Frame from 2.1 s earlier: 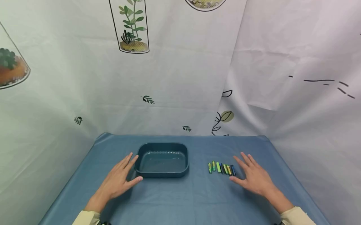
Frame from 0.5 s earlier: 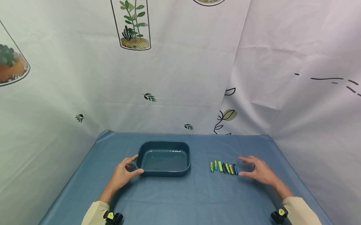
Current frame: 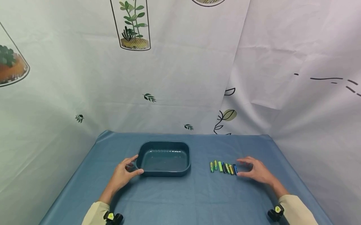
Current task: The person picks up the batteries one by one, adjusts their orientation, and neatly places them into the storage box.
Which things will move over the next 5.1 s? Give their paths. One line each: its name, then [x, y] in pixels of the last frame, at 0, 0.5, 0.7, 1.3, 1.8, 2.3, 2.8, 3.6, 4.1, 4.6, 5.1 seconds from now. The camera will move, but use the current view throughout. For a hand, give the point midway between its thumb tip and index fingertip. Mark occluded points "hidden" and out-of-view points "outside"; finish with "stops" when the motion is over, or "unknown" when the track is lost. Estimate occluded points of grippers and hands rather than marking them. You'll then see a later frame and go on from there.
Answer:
blue and black battery: [235, 169] [235, 169] [235, 169] [235, 169] [236, 169] [237, 166] [236, 159] [223, 153] [210, 150] [198, 146] [189, 144]
right hand: [236, 170] [235, 170] [234, 170] [233, 171] [234, 172] [236, 169] [234, 162] [221, 156] [208, 153] [195, 149] [186, 146]

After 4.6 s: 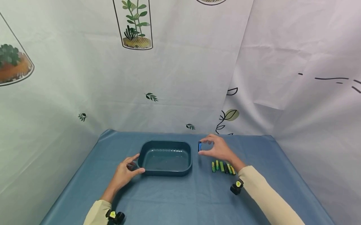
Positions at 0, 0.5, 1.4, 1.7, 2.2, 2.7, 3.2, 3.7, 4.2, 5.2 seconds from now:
blue and black battery: [200, 146] [191, 144] [174, 143] [169, 144] [160, 146] [154, 147] [151, 149] [149, 151] [149, 154] [148, 156]
right hand: [197, 149] [187, 146] [170, 145] [165, 146] [156, 148] [150, 149] [146, 151] [144, 153] [144, 156] [143, 158]

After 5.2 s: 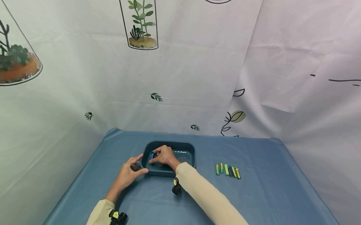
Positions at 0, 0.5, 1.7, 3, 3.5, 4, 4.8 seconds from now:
right hand: [147, 159] [148, 160] [153, 152] [214, 156] [233, 162] [236, 169] [235, 174]

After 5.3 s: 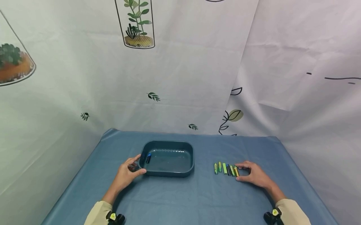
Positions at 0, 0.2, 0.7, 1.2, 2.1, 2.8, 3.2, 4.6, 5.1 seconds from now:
yellow battery: [236, 171] [237, 172] [237, 170] [232, 160] [213, 149] [199, 145] [189, 144] [166, 144] [159, 147]
right hand: [234, 174] [234, 174] [235, 172] [231, 162] [210, 151] [197, 147] [185, 146] [162, 146] [155, 149]

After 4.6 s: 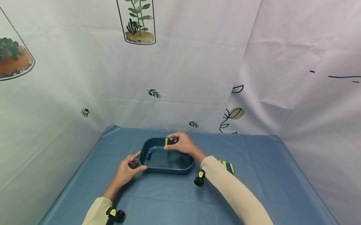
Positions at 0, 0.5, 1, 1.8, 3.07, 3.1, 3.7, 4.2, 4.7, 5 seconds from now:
yellow battery: [166, 142] [160, 144] [157, 145] [153, 148] [153, 152] [153, 152] [153, 153] stops
right hand: [162, 144] [155, 147] [152, 148] [148, 151] [148, 155] [148, 155] [148, 156] [148, 156] [151, 151] [157, 148]

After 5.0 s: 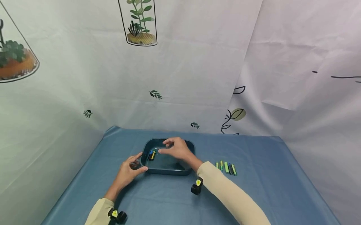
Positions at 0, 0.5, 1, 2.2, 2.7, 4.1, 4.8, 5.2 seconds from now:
right hand: [158, 149] [179, 145] [207, 145] [232, 160] [232, 165] [232, 172] [233, 171] [234, 168]

